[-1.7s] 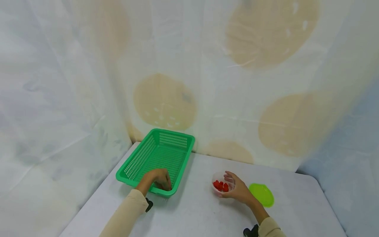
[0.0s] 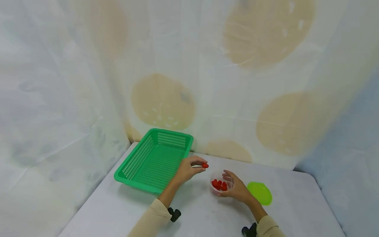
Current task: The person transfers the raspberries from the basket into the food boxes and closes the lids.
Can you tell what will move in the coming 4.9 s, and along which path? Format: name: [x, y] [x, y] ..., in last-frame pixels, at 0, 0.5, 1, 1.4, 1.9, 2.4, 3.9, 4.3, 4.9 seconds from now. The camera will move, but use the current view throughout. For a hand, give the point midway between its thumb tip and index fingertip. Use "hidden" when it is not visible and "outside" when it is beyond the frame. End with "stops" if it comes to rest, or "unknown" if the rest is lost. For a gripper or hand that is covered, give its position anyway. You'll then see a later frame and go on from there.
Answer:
red raspberry: [205, 166] [213, 174] [216, 177] [216, 175] [226, 184] stops
red raspberry: hidden hidden hidden hidden hidden hidden hidden [175, 167] [196, 162]
left hand: [207, 166] [215, 173] [217, 177] [218, 175] [210, 166] [179, 163] [169, 186] [177, 167] [198, 163]

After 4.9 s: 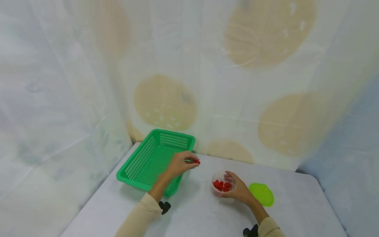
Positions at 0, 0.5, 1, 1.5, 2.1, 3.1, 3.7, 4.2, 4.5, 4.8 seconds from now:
red raspberry: [198, 162] [212, 171] [218, 175] [217, 176] [221, 180] stops
left hand: [199, 163] [214, 172] [218, 175] [218, 175] [198, 152] [169, 191] [168, 190] [153, 181] [156, 180] [169, 167]

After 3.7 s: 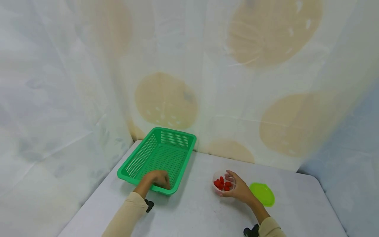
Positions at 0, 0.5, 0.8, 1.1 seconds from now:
left hand: [168, 189] [153, 179] [157, 179] [170, 166]

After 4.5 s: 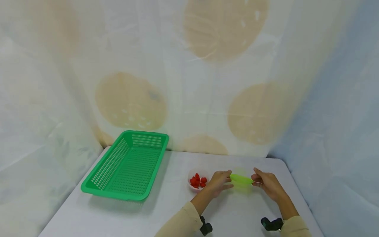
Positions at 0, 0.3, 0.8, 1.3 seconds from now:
right hand: [252, 174] [247, 184] [255, 177] [260, 182]

